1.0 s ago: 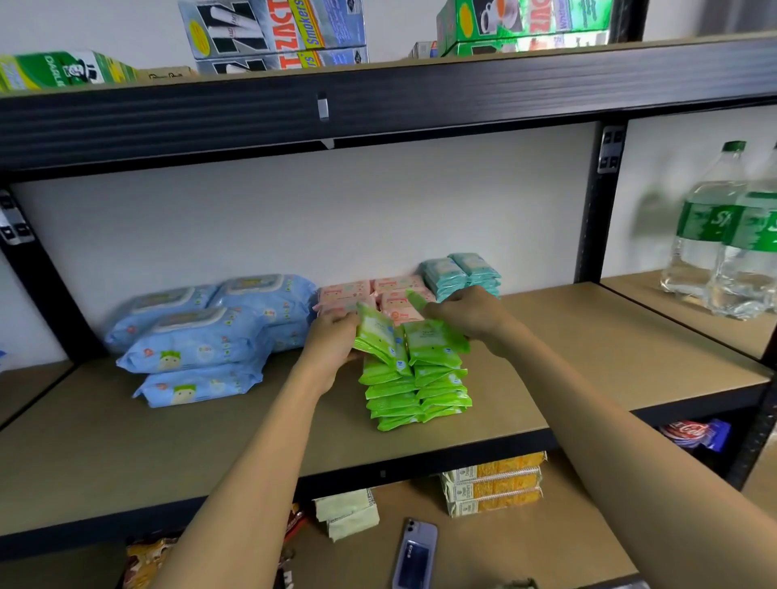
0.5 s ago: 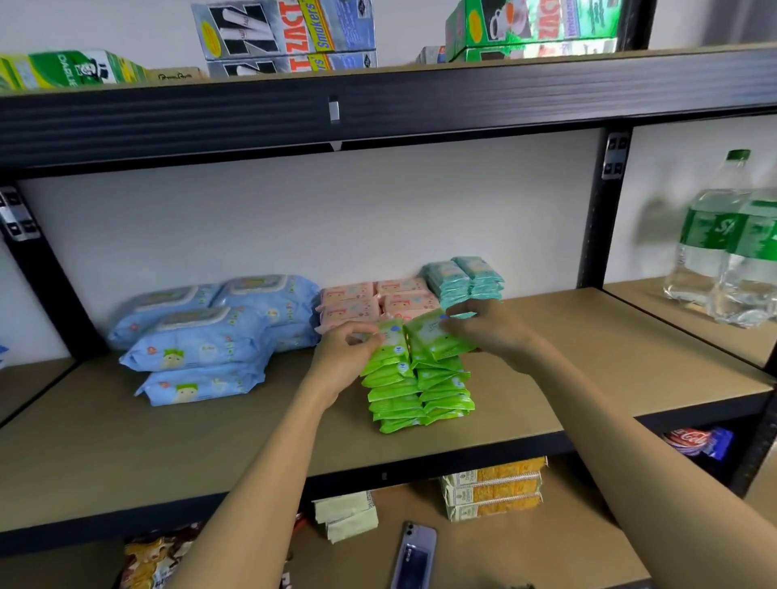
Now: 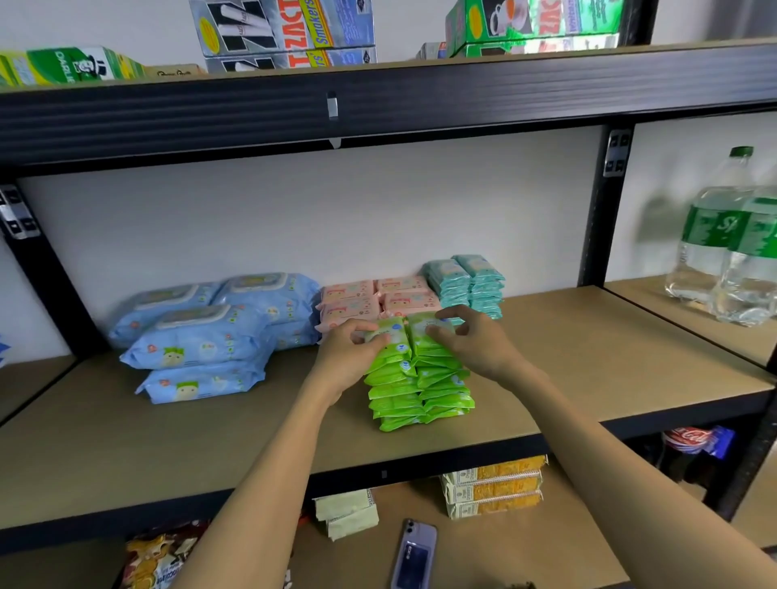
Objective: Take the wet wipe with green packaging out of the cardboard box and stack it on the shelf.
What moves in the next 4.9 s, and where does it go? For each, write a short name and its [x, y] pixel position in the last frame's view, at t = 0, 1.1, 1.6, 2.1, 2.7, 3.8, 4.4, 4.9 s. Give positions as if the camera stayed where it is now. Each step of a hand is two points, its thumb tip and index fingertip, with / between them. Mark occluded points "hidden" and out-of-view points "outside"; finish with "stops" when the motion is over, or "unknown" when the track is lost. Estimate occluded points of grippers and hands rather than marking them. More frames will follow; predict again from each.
stack of green wet wipe packs: [419, 386] [415, 371] [420, 364] [468, 348] [533, 325] [527, 287] stops
left hand: [389, 331]/[381, 324] [414, 432]/[390, 336] [421, 414]/[393, 331] [464, 394]/[442, 315] [526, 366]/[514, 294] [516, 315]/[505, 265] [520, 311]/[503, 259] [524, 311]/[503, 252]
right hand: [428, 326]/[436, 319] [442, 421]/[430, 327] [447, 407]/[437, 324] [489, 385]/[488, 310] [548, 355]/[556, 289] [534, 309]/[536, 258] [536, 307]/[529, 252] [534, 313]/[518, 248]

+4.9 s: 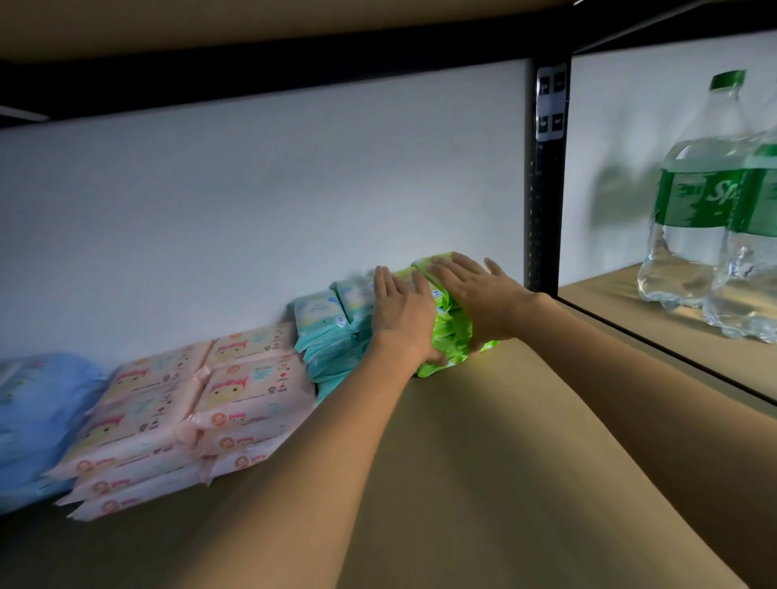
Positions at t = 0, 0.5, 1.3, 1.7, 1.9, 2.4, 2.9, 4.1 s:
stack of green wet wipe packs: [449, 318] [464, 301] stops
left hand: [449, 360]/[408, 269] [346, 399]/[319, 295] [360, 373]/[310, 287] [221, 448]/[188, 337] [191, 477]/[171, 366] [179, 490]/[174, 369] [176, 490]/[175, 373] outside
right hand: [465, 359]/[431, 261] [383, 392]/[352, 281] [380, 388]/[353, 283] [246, 440]/[236, 333] [216, 475]/[204, 361] [302, 448]/[214, 366] [237, 457]/[197, 375] [56, 472]/outside

